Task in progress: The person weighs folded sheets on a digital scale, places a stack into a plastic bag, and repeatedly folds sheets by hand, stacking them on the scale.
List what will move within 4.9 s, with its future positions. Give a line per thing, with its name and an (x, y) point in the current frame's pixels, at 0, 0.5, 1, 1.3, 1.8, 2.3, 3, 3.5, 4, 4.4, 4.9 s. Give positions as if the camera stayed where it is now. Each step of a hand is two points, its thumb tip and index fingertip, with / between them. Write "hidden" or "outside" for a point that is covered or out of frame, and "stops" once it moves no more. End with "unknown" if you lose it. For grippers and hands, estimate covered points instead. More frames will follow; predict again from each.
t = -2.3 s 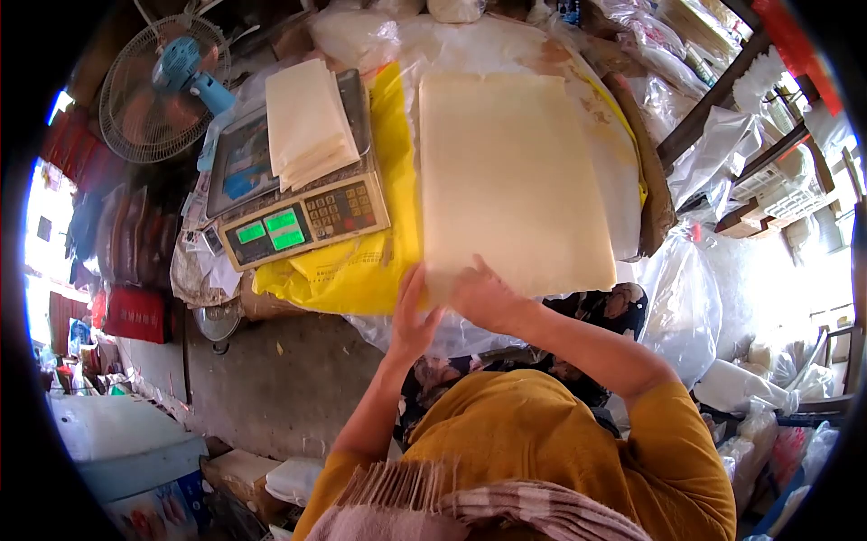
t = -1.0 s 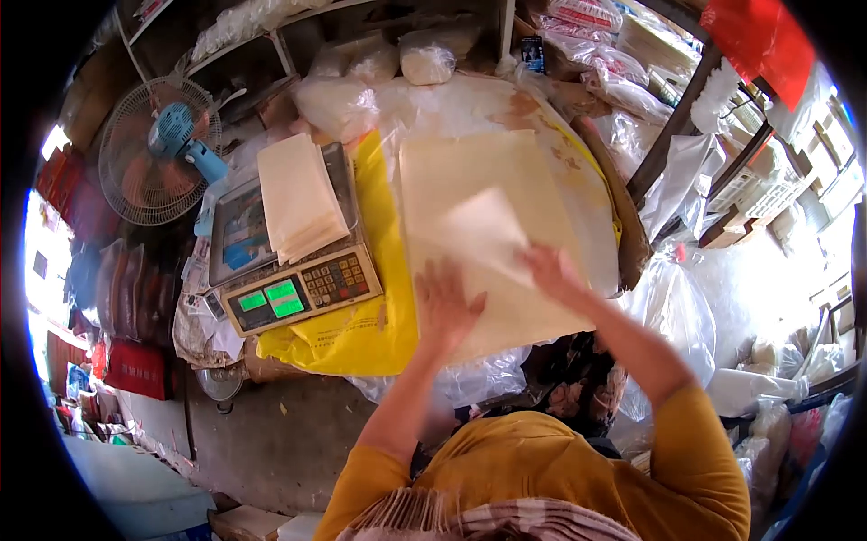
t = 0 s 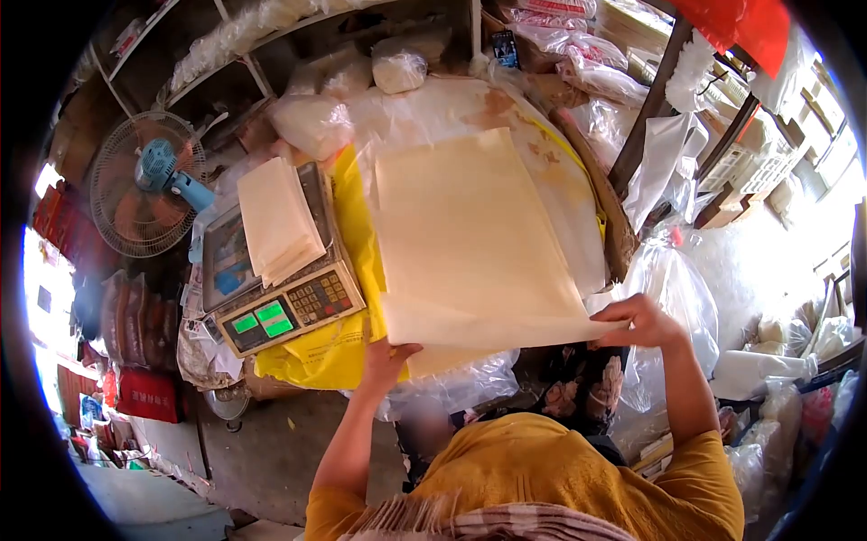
thin beige sheet: (481, 277) (467, 241) (464, 242) (469, 257) (461, 278) (458, 276) (463, 277) (309, 187) (272, 211) stops
thin beige sheet: hidden hidden hidden hidden (458, 201) (458, 201) (458, 201) (458, 201) (458, 201) (458, 201) (464, 254)
left hand: (415, 342)/(412, 332) (448, 323)/(431, 292) (413, 323)/(412, 306) (388, 293)/(360, 265) (418, 331)/(407, 309) (429, 331)/(422, 303) (442, 284)/(416, 254) (326, 258)/(285, 222) (269, 254)/(238, 242) (389, 339)/(365, 317) (401, 350)/(380, 329)
right hand: (603, 345)/(592, 322) (540, 252)/(552, 234) (513, 297)/(512, 267) (468, 298)/(442, 270) (531, 306)/(530, 301) (516, 320)/(506, 275) (500, 279)/(504, 248) (483, 316)/(479, 289) (479, 322)/(473, 301) (445, 361)/(444, 359) (438, 364)/(437, 361)

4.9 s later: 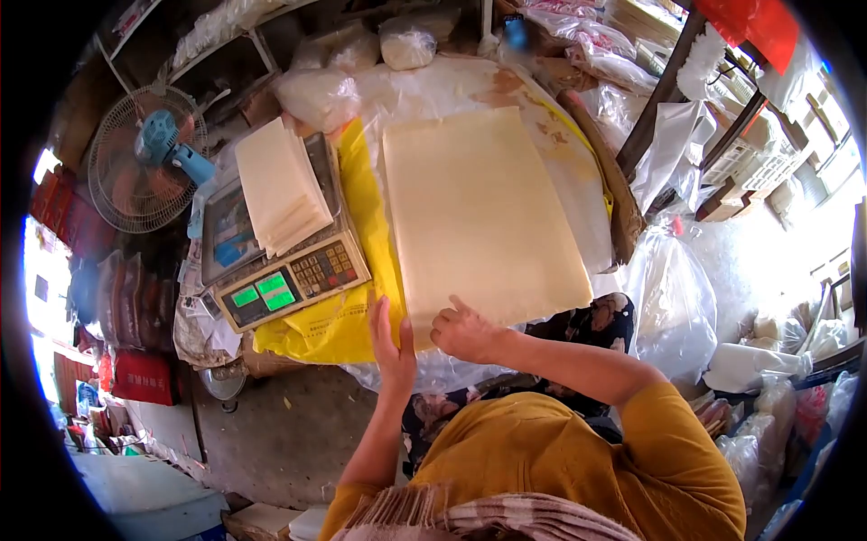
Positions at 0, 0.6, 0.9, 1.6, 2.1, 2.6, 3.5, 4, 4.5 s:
thin beige sheet: (477, 223) (468, 207) (472, 200) (500, 217) (492, 234) (480, 222) (473, 263) (464, 246) (473, 241)
left hand: (408, 322)/(386, 300) (439, 317)/(445, 306) (465, 266)/(455, 249) (452, 263)/(438, 242) (419, 287)/(414, 277) (472, 302)/(452, 268) (428, 324)/(428, 297) (444, 302)/(440, 265) (450, 253)/(427, 223)
right hand: (445, 338)/(443, 335) (490, 243)/(497, 242) (490, 281)/(473, 256) (527, 309)/(497, 283) (588, 249)/(584, 239) (542, 242)/(545, 212) (531, 301)/(522, 286) (509, 278)/(510, 231) (528, 238)/(538, 226)

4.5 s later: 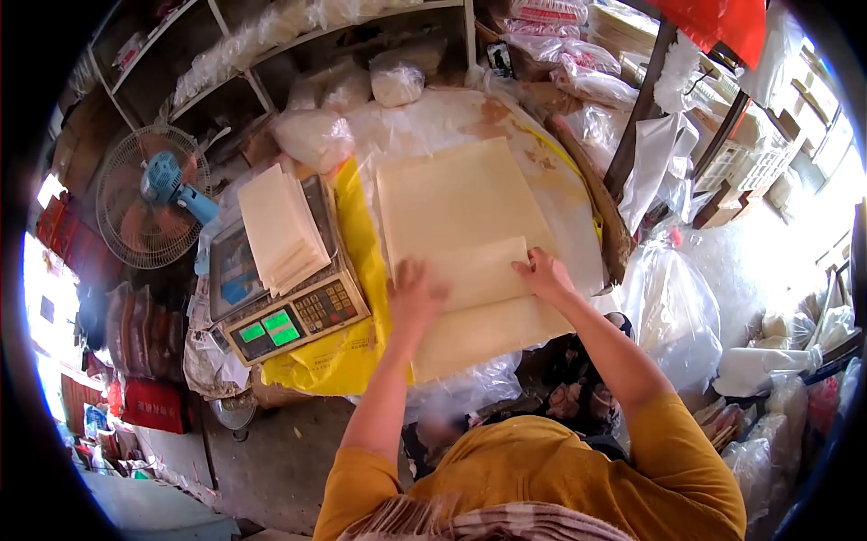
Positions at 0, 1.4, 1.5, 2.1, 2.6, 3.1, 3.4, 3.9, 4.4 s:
thin beige sheet: (465, 275) (271, 219) stops
thin beige sheet: (461, 216) (461, 216) (461, 216) (445, 268) (448, 250) (440, 181) (477, 247) (480, 284) (469, 264)
left hand: (443, 287)/(420, 259) (276, 484)/(214, 383) unknown
right hand: (518, 268)/(528, 254) (462, 350)/(456, 342) (449, 363)/(447, 360) (492, 279)/(490, 286) (466, 342)/(456, 294) (535, 192)/(517, 169) (507, 325)/(480, 308) (598, 341)/(588, 325) (552, 286)/(553, 271)

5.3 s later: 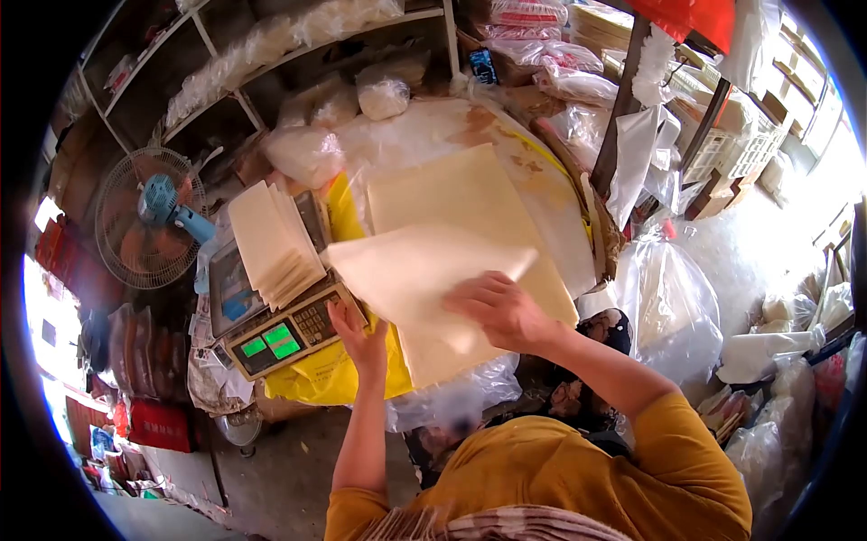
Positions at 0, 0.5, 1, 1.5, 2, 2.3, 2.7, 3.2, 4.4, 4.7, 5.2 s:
thin beige sheet: (431, 277) (451, 282) (458, 286) (460, 284) (468, 282) (255, 219) (270, 238) stops
thin beige sheet: hidden (444, 212) (444, 212) (444, 212) (444, 212) (444, 212) (444, 212) (444, 212) (418, 191) (461, 275) (472, 285)
left hand: (379, 314)/(336, 300) (440, 329)/(417, 298) (413, 331)/(408, 302) (432, 291)/(416, 270) (467, 323)/(454, 300) (263, 254)/(239, 221) (260, 245)/(255, 224) (290, 283)/(283, 249) (460, 327)/(425, 299) (423, 314)/(407, 295) (399, 340)/(400, 333)
right hand: (480, 314)/(452, 303) (509, 297)/(517, 278) (517, 313)/(512, 285) (492, 275)/(496, 241) (480, 298)/(487, 271) (447, 309)/(441, 290) (469, 329)/(460, 322) (432, 360)/(431, 360) (499, 218)/(478, 197) (504, 352)/(480, 335) (575, 306)/(570, 289)

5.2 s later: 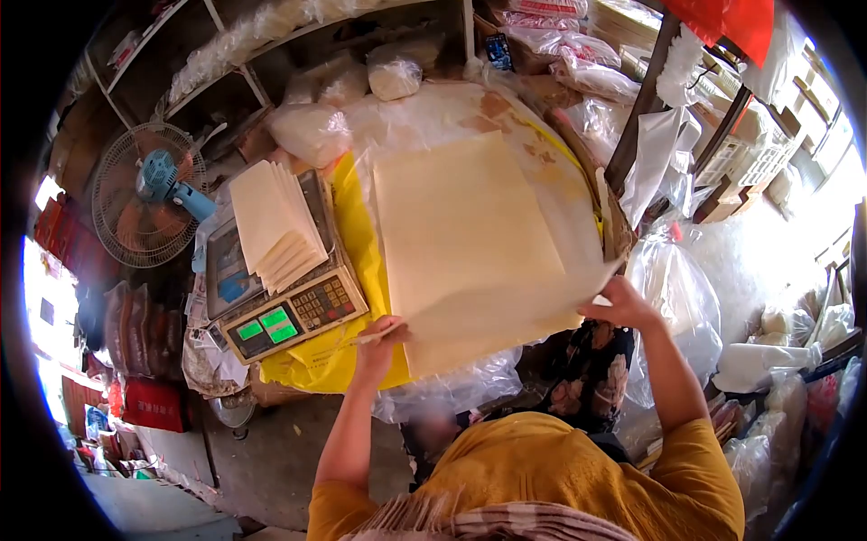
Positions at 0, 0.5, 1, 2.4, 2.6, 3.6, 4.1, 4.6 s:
thin beige sheet: (481, 277) (465, 250) (463, 245) (460, 269) (466, 270) (433, 260) (253, 194) (262, 209)
left hand: (400, 330)/(402, 322) (451, 326)/(427, 291) (417, 326)/(415, 298) (415, 328)/(411, 300) (421, 284)/(401, 264) (439, 306)/(418, 284) (248, 228)/(235, 203) (299, 274)/(256, 256)
right hand: (585, 306)/(581, 288) (539, 259)/(550, 240) (509, 293)/(509, 264) (525, 323)/(511, 280) (520, 268)/(533, 265) (466, 320)/(472, 291) outside/(360, 442) outside

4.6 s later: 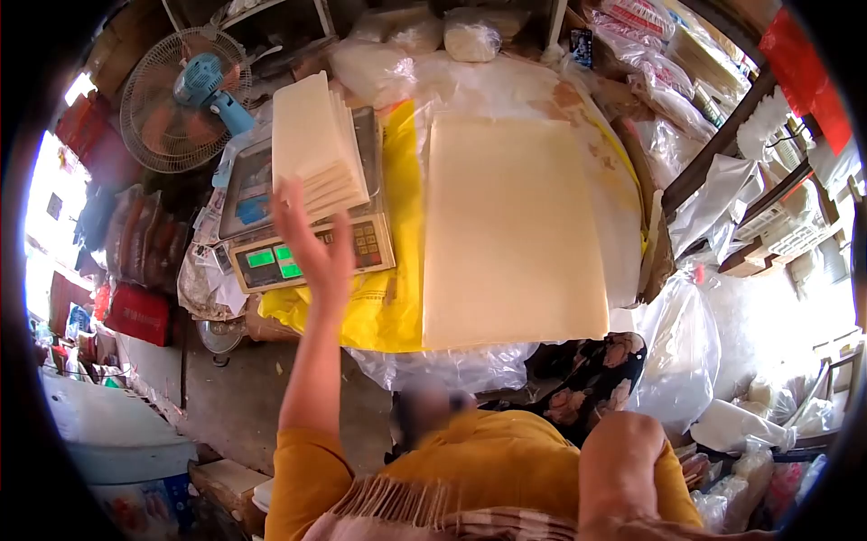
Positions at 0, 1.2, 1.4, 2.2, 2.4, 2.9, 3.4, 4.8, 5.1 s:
thin beige sheet: (512, 227) (505, 231) (511, 217) (508, 248) (502, 256) (510, 246) (506, 230) (497, 253) (501, 257)
left hand: (341, 210)/(297, 178) (447, 341)/(457, 318) (482, 310)/(465, 276) (463, 302)/(459, 282) (444, 310)/(445, 299) (441, 258)/(424, 231) (471, 305)/(467, 275) (444, 298)/(448, 266) (457, 263)/(439, 233)
right hand: outside (496, 300)/(500, 271) (513, 304)/(500, 282) (542, 350)/(528, 325) (595, 347)/(586, 327) (584, 263)/(592, 255) (548, 288)/(557, 260) (541, 315)/(544, 266) (563, 270)/(572, 272)

